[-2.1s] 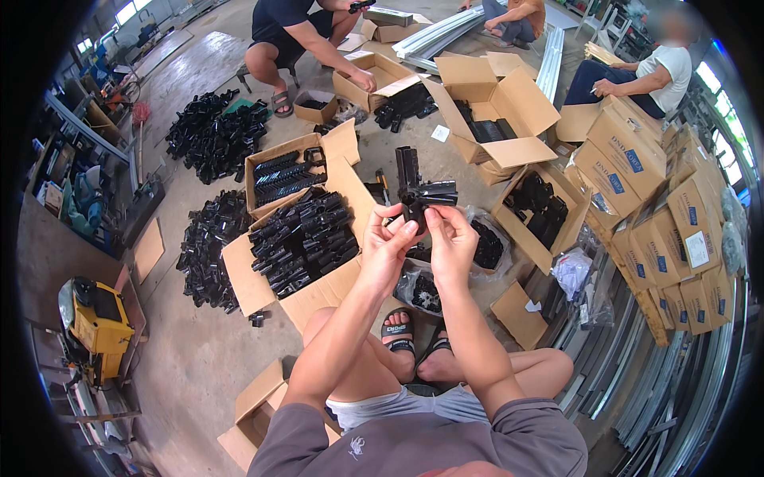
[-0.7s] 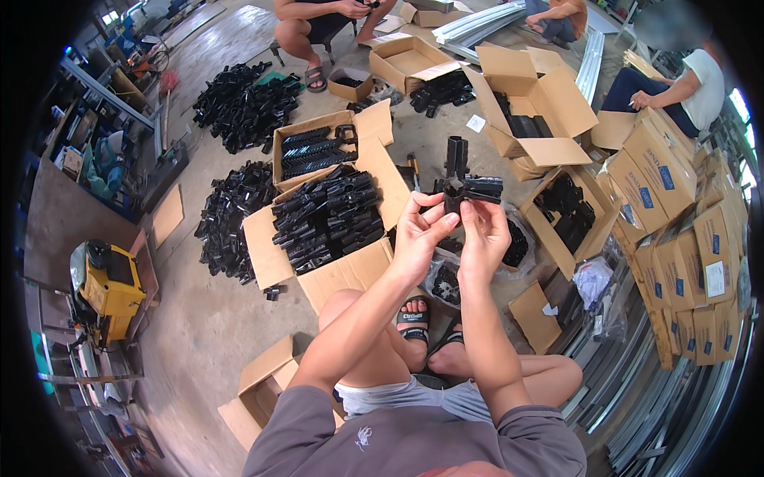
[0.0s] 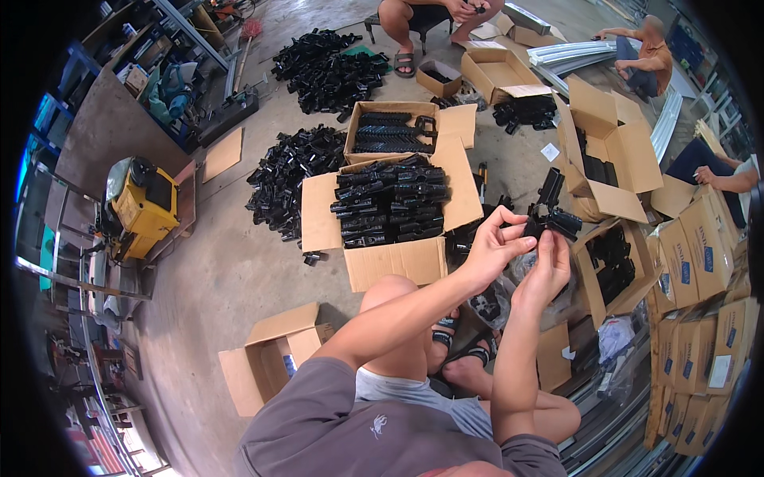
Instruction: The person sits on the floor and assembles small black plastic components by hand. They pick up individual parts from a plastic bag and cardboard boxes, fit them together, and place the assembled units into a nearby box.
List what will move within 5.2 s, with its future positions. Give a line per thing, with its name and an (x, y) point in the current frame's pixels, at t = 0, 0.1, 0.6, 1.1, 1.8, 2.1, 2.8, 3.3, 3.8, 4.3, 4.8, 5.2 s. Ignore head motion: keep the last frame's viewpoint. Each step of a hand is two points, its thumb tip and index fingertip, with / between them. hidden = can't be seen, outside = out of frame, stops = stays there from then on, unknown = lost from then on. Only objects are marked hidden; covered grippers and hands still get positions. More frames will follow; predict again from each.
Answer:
black multi-way pipe joint: (552, 215) (552, 215) (548, 213) (536, 206) (543, 209) (542, 257) hidden hidden hidden hidden hidden hidden
left hand: (531, 241)/(525, 221) (532, 242)/(526, 222) (530, 242)/(523, 221) (521, 234)/(520, 220) (521, 239)/(522, 221) (527, 274)/(519, 263) (537, 303)/(545, 279) (519, 348)/(518, 345) (514, 350)/(528, 337) (515, 347)/(535, 333) (513, 350)/(533, 330) (506, 346)/(532, 330)
right hand: (548, 234)/(549, 224) (549, 235)/(548, 226) (546, 233)/(547, 227) (549, 240)/(552, 239) (540, 239)/(562, 233) (558, 275)/(559, 266) (501, 248)/(504, 241) (596, 285)/(586, 286) (593, 274)/(595, 271) (586, 275)/(587, 273) (601, 291)/(611, 289) (601, 280)/(611, 281)

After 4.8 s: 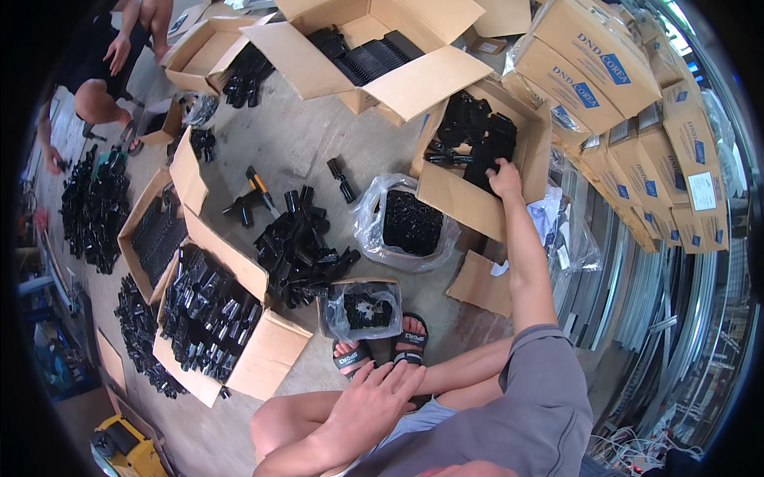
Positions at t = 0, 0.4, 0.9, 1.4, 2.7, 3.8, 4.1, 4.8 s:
black T-shaped clamp half: hidden hidden hidden (486, 109) (414, 292) stops
black T-shaped clamp half: hidden hidden hidden hidden hidden (518, 124) (522, 128) (400, 351)
left hand: (414, 407)/(421, 368) (403, 408)/(419, 371) (377, 388)/(381, 345) (370, 382)/(373, 335) (397, 421)/(406, 383) (356, 359)/(356, 320) (353, 362)/(356, 317) (398, 370)/(394, 357)
right hand: (486, 172)/(496, 160) (477, 162)/(490, 152) (462, 102)/(477, 99) (492, 101)/(494, 107) (475, 186)/(475, 182) (512, 125)/(522, 125) (522, 127)/(526, 127) (420, 338)/(418, 338)

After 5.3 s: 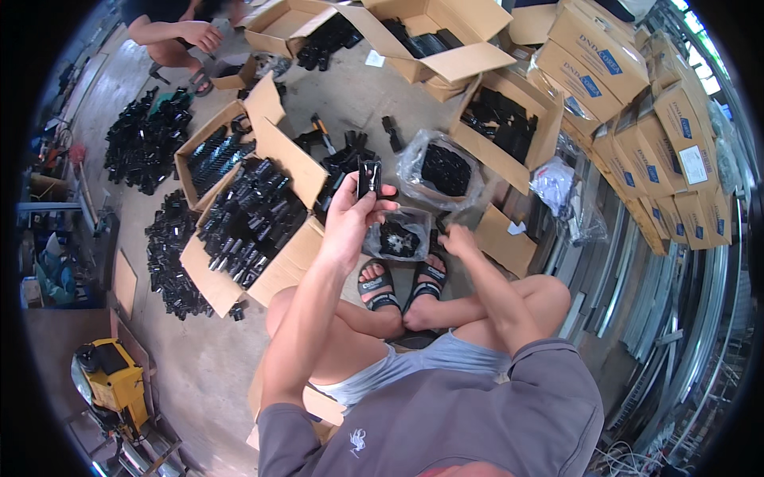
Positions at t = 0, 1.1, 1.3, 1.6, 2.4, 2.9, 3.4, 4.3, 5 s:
black T-shaped clamp half: (442, 229) (381, 190) (380, 195) (394, 200) (386, 202) (388, 201) (398, 221) (405, 207) (404, 207)
black T-shaped clamp half: (369, 181) (367, 188) (369, 191) (381, 193) (373, 195) (374, 199) (385, 217) (394, 199) (393, 202)
left hand: (375, 193)/(380, 179) (385, 197)/(380, 201) (383, 201)/(378, 200) (398, 214)/(400, 195) (400, 215)/(397, 199) (403, 224)/(398, 208) (409, 242)/(411, 220) (408, 228)/(403, 204) (408, 232)/(402, 211)
right hand: (443, 232)/(449, 229) (406, 215)/(400, 194) (406, 219)/(393, 198) (422, 209)/(422, 188) (409, 232)/(410, 213) (407, 234)/(413, 209) (440, 194)/(418, 177) (436, 201)/(435, 191) (434, 201)/(431, 190)

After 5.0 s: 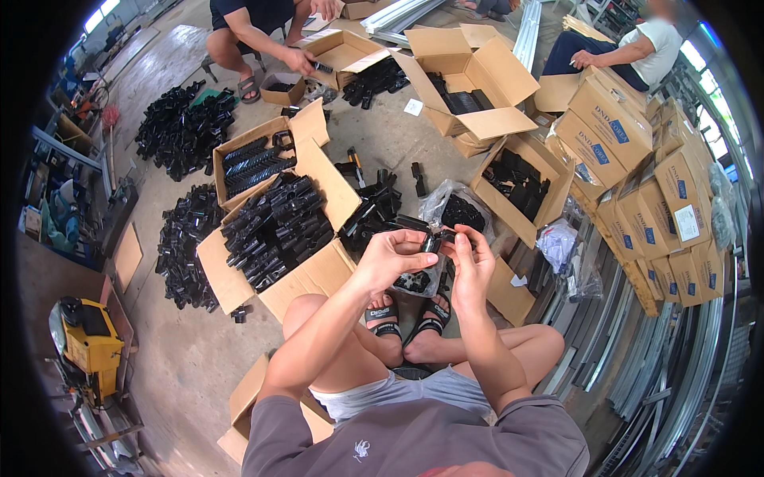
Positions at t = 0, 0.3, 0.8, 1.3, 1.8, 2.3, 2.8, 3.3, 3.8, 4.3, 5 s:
black T-shaped clamp half: (437, 235) (437, 234) (433, 234) (413, 232) (407, 244) (404, 240) (402, 232) (407, 242) (409, 240) (409, 231) (409, 233)
black T-shaped clamp half: (425, 231) (425, 231) (414, 231) (400, 231) (401, 240) (398, 234) (396, 230) (401, 243) stops
left hand: (434, 258)/(430, 241) (434, 258)/(431, 239) (425, 250)/(423, 239) (400, 247)/(393, 227) (397, 258)/(396, 235) (398, 256)/(391, 230) (392, 252)/(386, 230) (400, 257)/(395, 232) (398, 256)/(394, 231) (401, 253)/(392, 225) (404, 254)/(394, 227)
right hand: (460, 235)/(458, 227) (460, 233)/(458, 226) (481, 229)/(465, 216) (423, 263)/(425, 264) (462, 231)/(463, 231) (460, 229)/(462, 229) (454, 230)/(450, 220) (421, 246)/(414, 238) (417, 247)/(410, 238) (422, 246)/(411, 234) (421, 251)/(412, 232)

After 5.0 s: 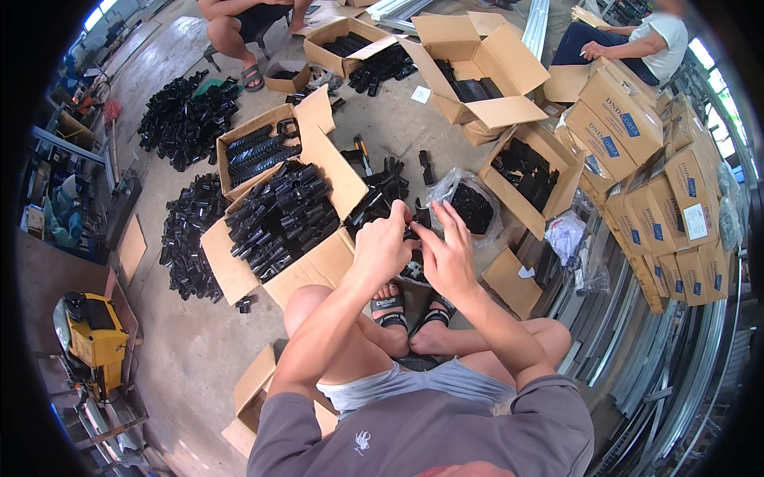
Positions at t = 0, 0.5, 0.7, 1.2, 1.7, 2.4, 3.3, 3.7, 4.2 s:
black T-shaped clamp half: (418, 223) (429, 220) (433, 221) (433, 221) (434, 220) (437, 217) (426, 190) (428, 184) (423, 184)
black T-shaped clamp half: (411, 227) (418, 212) (414, 209) (422, 213) (423, 213) (430, 210) (407, 186) (410, 181) (399, 182)
left hand: (412, 244)/(402, 216) (418, 233)/(408, 212) (419, 229)/(410, 208) (426, 235)/(417, 218) (425, 235)/(419, 220) (431, 233)/(422, 223) (415, 201)/(411, 192) (414, 198)/(410, 186) (402, 199)/(399, 188)
right hand: (430, 242)/(420, 221) (449, 221)/(434, 210) (457, 221)/(442, 210) (455, 221)/(439, 209) (455, 223)/(440, 211) (455, 218)/(443, 210) (419, 271)/(420, 267) (414, 268)/(417, 265) (425, 245)/(428, 244)

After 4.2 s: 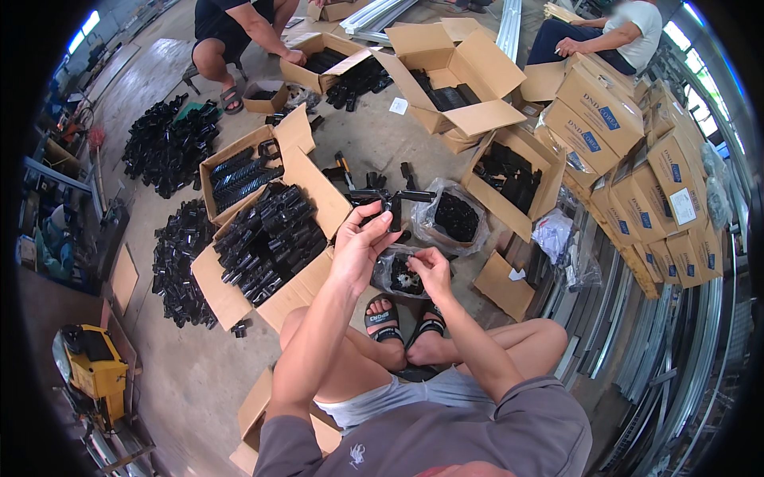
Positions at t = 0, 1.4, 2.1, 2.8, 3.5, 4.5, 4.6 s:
black T-shaped clamp half: (403, 199) (415, 204) (422, 204) (426, 203) (424, 205) (425, 208) (416, 207)
black T-shaped clamp half: (380, 199) (389, 203) (400, 203) (403, 200) (403, 200) (405, 204) (398, 205)
left hand: (383, 216)/(380, 206) (399, 222)/(390, 208) (407, 224)/(399, 211) (411, 224)/(404, 210) (414, 225)/(407, 210) (410, 227)/(402, 212) (407, 227)/(399, 212)
right hand: (412, 258)/(415, 256) (415, 215)/(415, 208) (425, 218)/(425, 206) (430, 214)/(428, 207) (435, 212)/(430, 208) (426, 218)/(421, 212) (424, 217)/(420, 211)

